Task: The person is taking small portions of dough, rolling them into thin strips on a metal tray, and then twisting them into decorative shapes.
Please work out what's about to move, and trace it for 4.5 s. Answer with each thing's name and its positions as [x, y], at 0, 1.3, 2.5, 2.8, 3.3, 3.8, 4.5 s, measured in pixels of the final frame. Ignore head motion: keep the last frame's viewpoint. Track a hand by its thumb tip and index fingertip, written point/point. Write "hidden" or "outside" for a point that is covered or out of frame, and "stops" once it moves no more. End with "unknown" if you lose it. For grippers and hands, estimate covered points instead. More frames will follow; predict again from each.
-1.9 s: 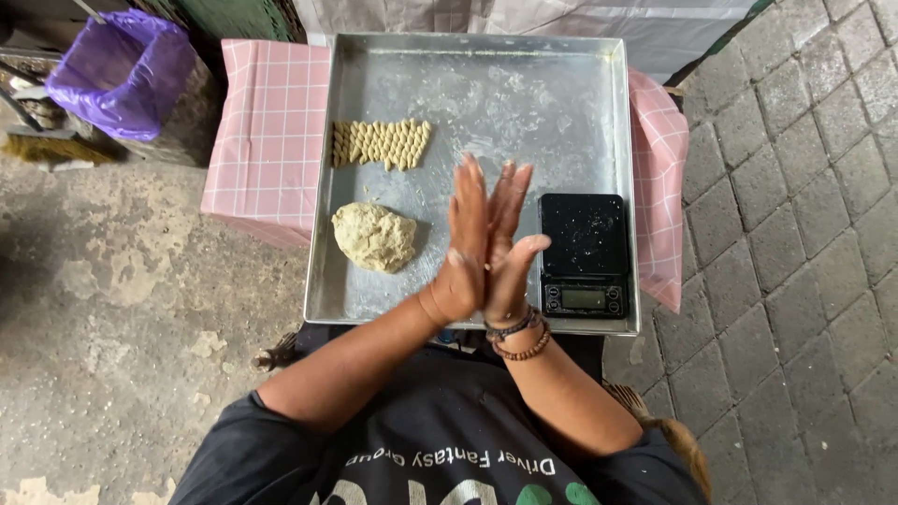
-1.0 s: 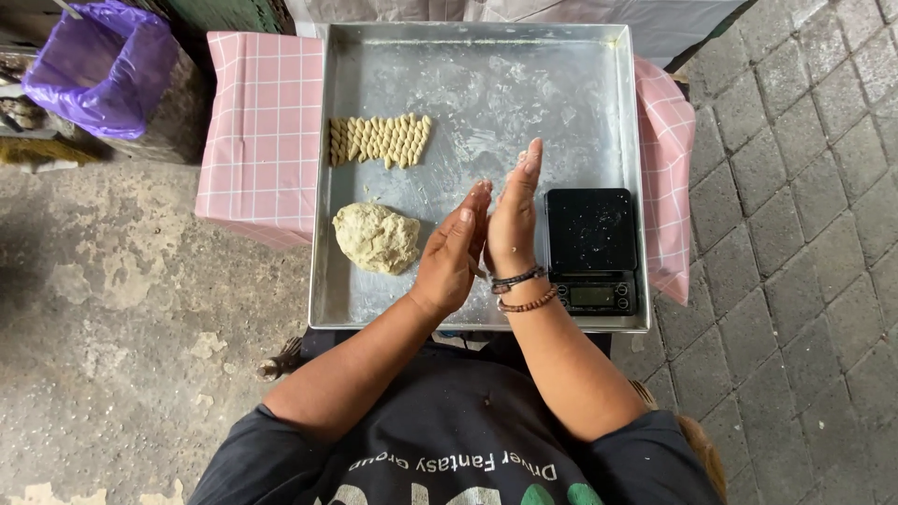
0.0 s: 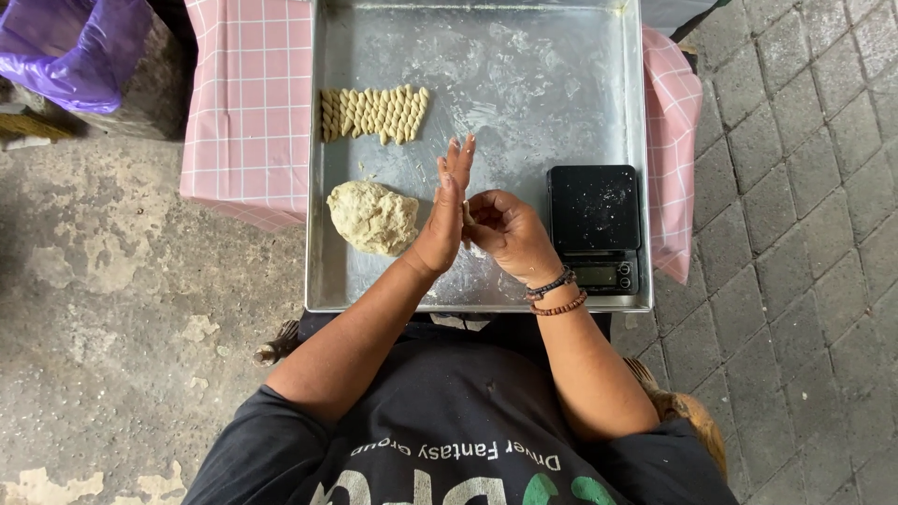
left hand: [456, 174]/[472, 136] [447, 233]/[447, 241] [461, 267]/[454, 205] [470, 273]/[466, 217] [474, 263]/[469, 197] [472, 235]/[472, 181] [467, 187]/[472, 144]
right hand: [454, 228]/[459, 207] [498, 238]/[484, 224] [471, 252]/[482, 198] [469, 261]/[476, 211] [470, 245]/[478, 196] [469, 226]/[481, 181] [468, 183]/[484, 141]

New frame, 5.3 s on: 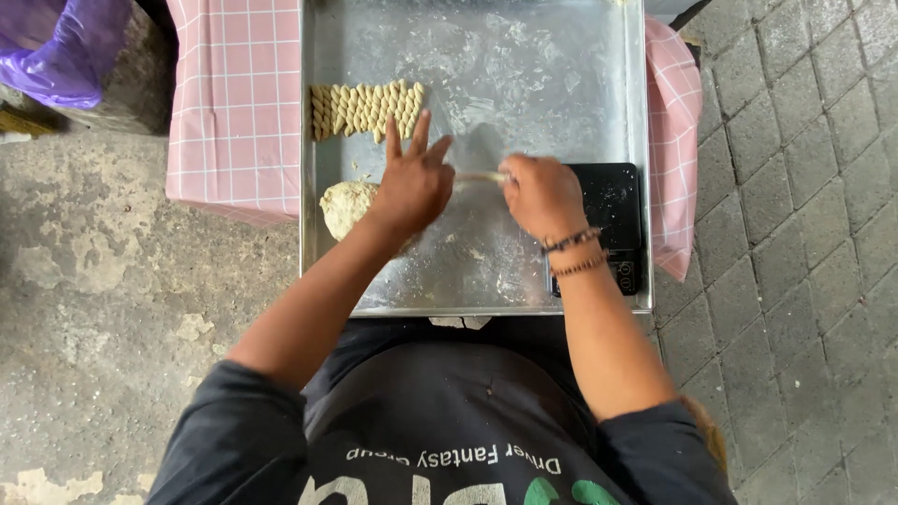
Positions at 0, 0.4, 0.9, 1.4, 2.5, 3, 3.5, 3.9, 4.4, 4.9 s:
small strip of dough: [477, 177] [473, 239] [471, 238] [470, 224] [470, 194] [468, 183] [473, 169] [475, 171] [479, 230] [485, 225]
left hand: [444, 183]/[439, 190] [435, 239]/[440, 237] [463, 282]/[469, 241] [469, 279]/[456, 207] [475, 254]/[456, 179] [466, 236]/[449, 168] [473, 216]/[454, 146] [442, 167]/[429, 182] [439, 234]/[443, 235] [466, 264]/[469, 230]
right hand: [504, 187]/[500, 178] [514, 240]/[500, 230] [482, 289]/[480, 243] [475, 257]/[490, 208] [469, 219]/[487, 178] [464, 208]/[488, 164] [478, 185]/[485, 132] [515, 184]/[517, 197] [523, 236]/[515, 235] [524, 233]/[512, 214]

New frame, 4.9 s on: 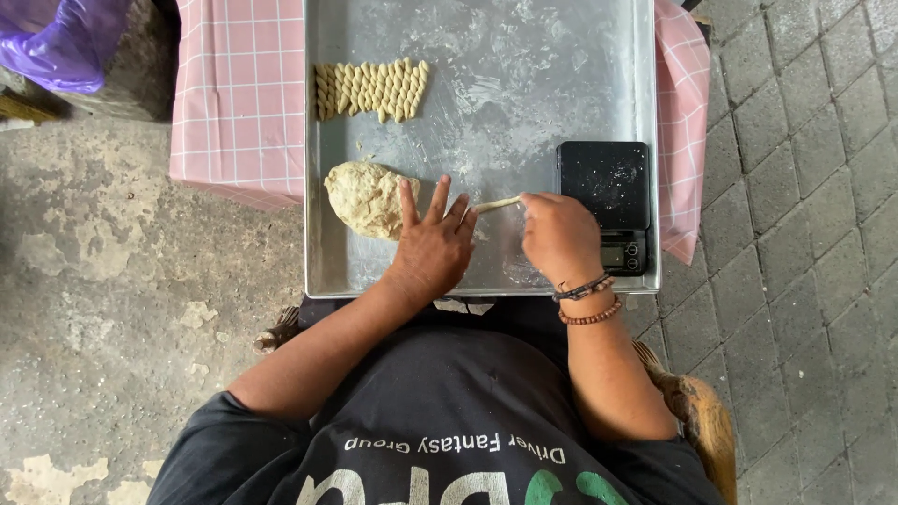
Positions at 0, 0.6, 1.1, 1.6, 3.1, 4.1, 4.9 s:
small strip of dough: [490, 206] [475, 191] [471, 177] [471, 162] [486, 140] [482, 227] [476, 212]
left hand: [471, 245]/[474, 212] [479, 235]/[457, 162] [476, 217]/[457, 153] [470, 191]/[464, 139] [456, 137]/[441, 159] [443, 246]/[446, 231] [473, 259]/[470, 201]
right hand: [529, 215]/[517, 196] [487, 229]/[498, 177] [470, 203]/[488, 155] [468, 186]/[487, 141] [515, 142]/[519, 161] [533, 233]/[524, 221] [488, 254]/[487, 198]

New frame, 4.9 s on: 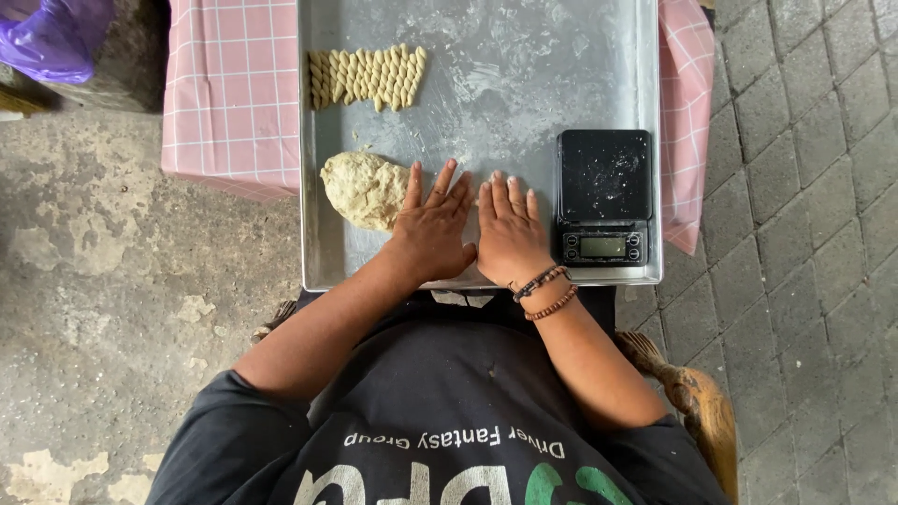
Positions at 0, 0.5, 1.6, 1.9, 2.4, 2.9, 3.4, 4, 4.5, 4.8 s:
small strip of dough: [476, 202] [473, 186] [470, 159] [470, 175] [479, 166] [481, 160] [490, 161] [482, 160] stops
left hand: [472, 251]/[469, 191] [459, 230]/[464, 174] [450, 206]/[450, 151] [435, 213]/[442, 158] [458, 197]/[471, 155] [459, 198]/[473, 152] [449, 211]/[467, 160] stops
right hand: [488, 245]/[486, 188] [485, 227]/[483, 171] [476, 191]/[487, 143] [563, 175]/[563, 136] [467, 191]/[498, 155] [469, 198]/[495, 148] [452, 231]/[493, 196] [474, 205]/[503, 168] [533, 148]/[526, 128] [515, 146]/[511, 145]

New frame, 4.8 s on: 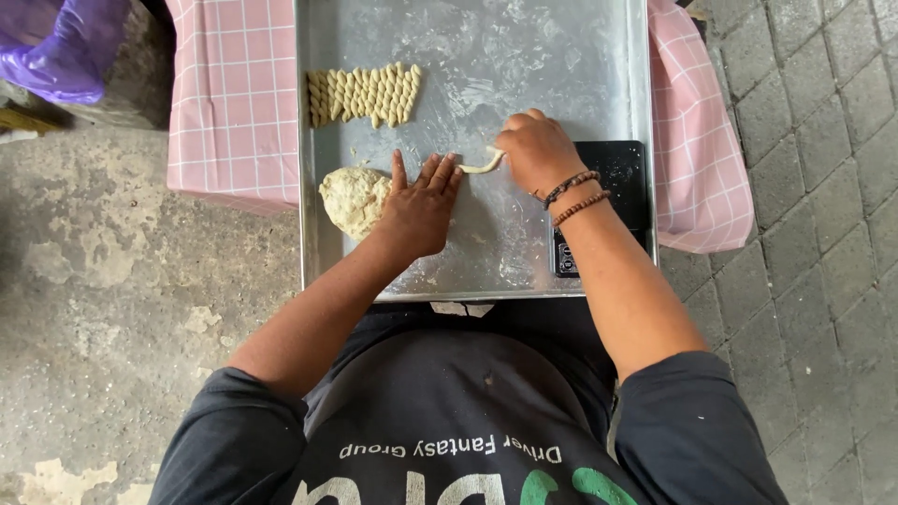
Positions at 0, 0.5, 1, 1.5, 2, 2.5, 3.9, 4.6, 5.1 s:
small strip of dough: [471, 170] [478, 169] [475, 157] [478, 157] [470, 147] [462, 132] [474, 205] hidden hidden
left hand: [443, 221]/[457, 172] [438, 219]/[462, 166] [456, 193]/[465, 152] [450, 194]/[464, 151] [440, 189]/[456, 137] [451, 164]/[453, 122] [422, 207]/[424, 212] [460, 225]/[467, 177] [457, 211]/[464, 168]
right hand: [511, 158]/[507, 156] [530, 169]/[512, 157] [469, 180]/[491, 140] [469, 189]/[495, 145] [594, 114]/[586, 83] [469, 151]/[471, 108] [519, 208]/[523, 218] [471, 221]/[481, 170] [475, 209]/[478, 160]

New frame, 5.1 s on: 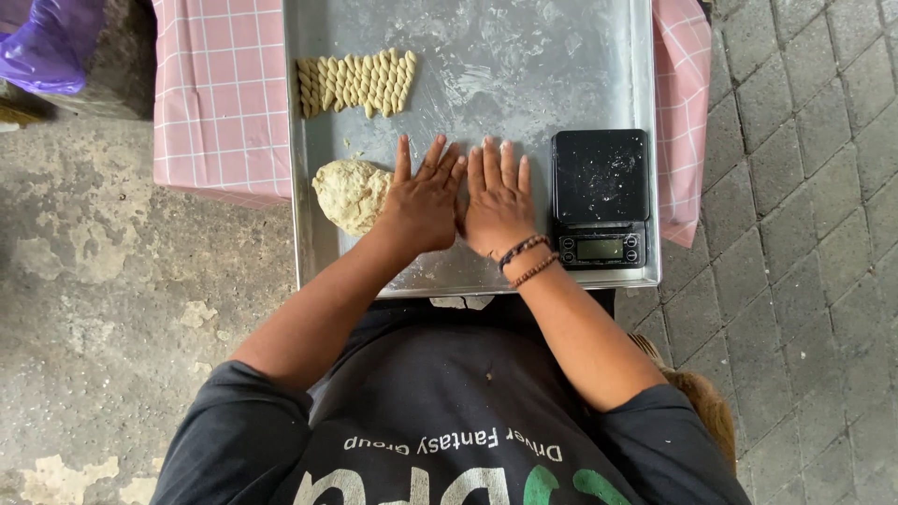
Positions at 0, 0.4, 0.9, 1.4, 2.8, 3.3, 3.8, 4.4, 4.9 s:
small strip of dough: hidden [470, 149] [463, 155] [491, 163] [493, 213] [485, 216] [484, 205] stops
left hand: [456, 205]/[462, 161] [451, 171]/[451, 124] [430, 180]/[448, 139] [489, 177]/[495, 156] [499, 220]/[490, 211] [492, 221]/[493, 199] [491, 211]/[481, 200] [484, 211]/[487, 195] [492, 209]/[479, 205]
right hand: [474, 203]/[477, 152] [464, 166]/[489, 110] [481, 155]/[479, 156] [499, 154]/[495, 141] [512, 214]/[496, 206] [511, 204]/[494, 191] [506, 201]/[491, 189] [501, 192]/[498, 178] [493, 196]/[492, 183]

